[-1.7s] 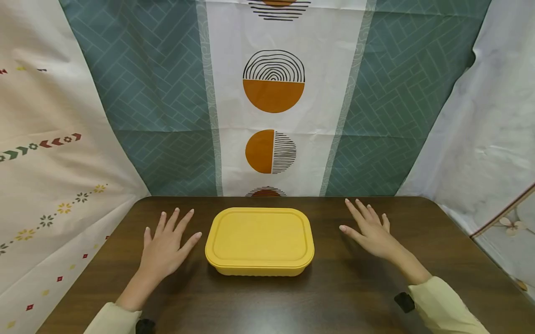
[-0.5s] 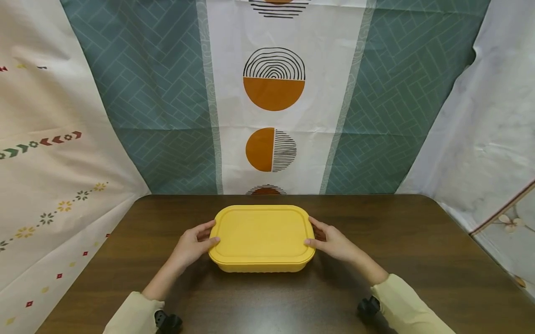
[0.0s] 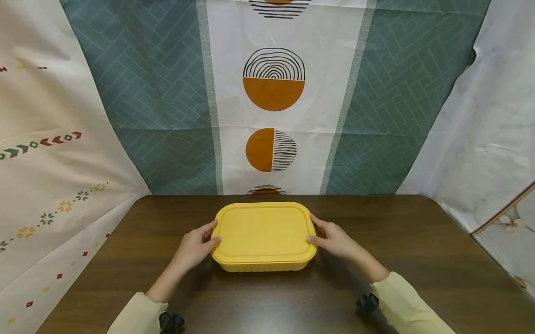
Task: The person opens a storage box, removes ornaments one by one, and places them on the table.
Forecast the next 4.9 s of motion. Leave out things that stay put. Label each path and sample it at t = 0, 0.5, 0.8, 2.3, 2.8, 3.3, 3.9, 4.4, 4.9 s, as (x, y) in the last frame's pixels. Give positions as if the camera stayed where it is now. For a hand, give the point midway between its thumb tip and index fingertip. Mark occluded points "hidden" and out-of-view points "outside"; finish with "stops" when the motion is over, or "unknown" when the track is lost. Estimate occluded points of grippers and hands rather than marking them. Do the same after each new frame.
yellow plastic lid: (263, 232) (261, 227) (247, 231) (137, 278) (143, 284) (153, 281) stops
left hand: (215, 229) (211, 226) (193, 229) unknown
right hand: (306, 226) (306, 222) (294, 221) (190, 271) (193, 278) (201, 282) (228, 266) (275, 234) (291, 233)

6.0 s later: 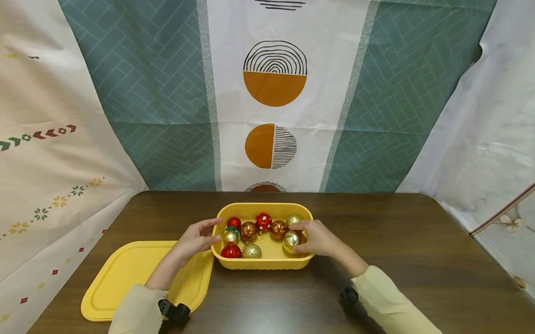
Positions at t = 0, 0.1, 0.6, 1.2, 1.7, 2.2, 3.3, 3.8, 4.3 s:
large shiny gold ornament: (293, 241) (294, 241) (301, 225) (331, 205) (336, 213) (329, 215) stops
right hand: (288, 240) (288, 239) (300, 223) (332, 203) (335, 209) (326, 211) (326, 209) (298, 214) (276, 225)

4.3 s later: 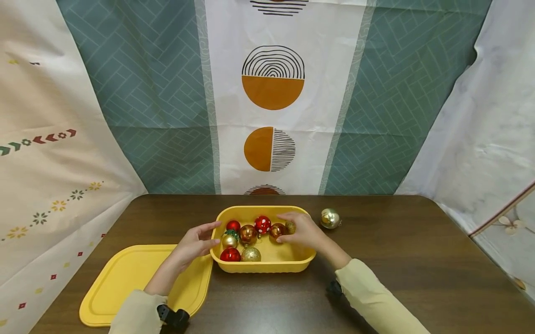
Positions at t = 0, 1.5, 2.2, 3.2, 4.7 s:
shiny copper ornament: (278, 233) (286, 223) (335, 206) (348, 216) (346, 218)
right hand: (275, 228) (283, 222) (337, 206) (349, 213) (343, 209)

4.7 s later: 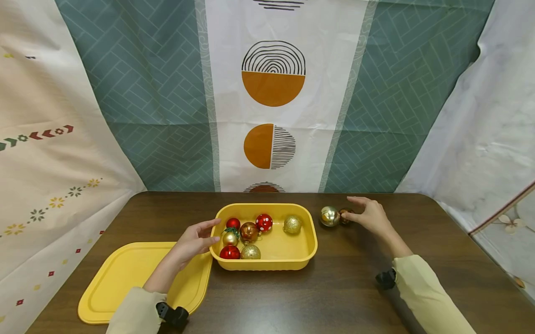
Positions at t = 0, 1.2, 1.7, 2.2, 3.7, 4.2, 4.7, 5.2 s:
gold glitter ornament: (251, 253) (251, 253) (250, 252) (252, 252) (379, 214) (391, 223) (390, 228) (390, 228)
right hand: (344, 207) (252, 247) (248, 253) (250, 253) (382, 213) (393, 222) (392, 227) (393, 228)

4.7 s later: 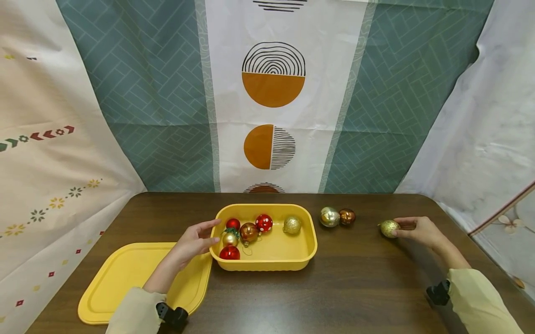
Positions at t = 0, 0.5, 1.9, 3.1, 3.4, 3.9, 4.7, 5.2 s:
shiny red ornament: (230, 254) (230, 254) (230, 254) (228, 254) (228, 254) (228, 253) (259, 233) (322, 208)
right hand: (392, 228) (393, 228) (278, 225) (229, 254) (230, 254) (229, 254) (257, 233) (323, 207)

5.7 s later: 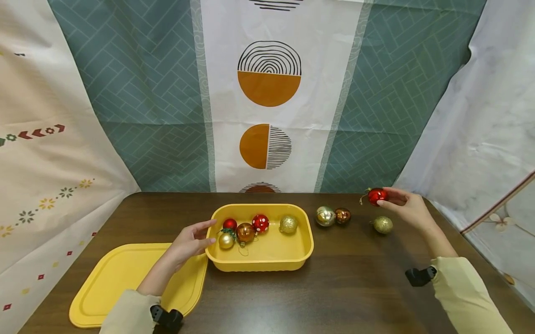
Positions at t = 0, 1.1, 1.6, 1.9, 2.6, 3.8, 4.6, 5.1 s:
shiny red ornament: (377, 196) (400, 223) stops
right hand: (379, 196) (401, 223) (400, 224) (400, 222) (353, 201) (251, 225) (238, 234) (236, 234)

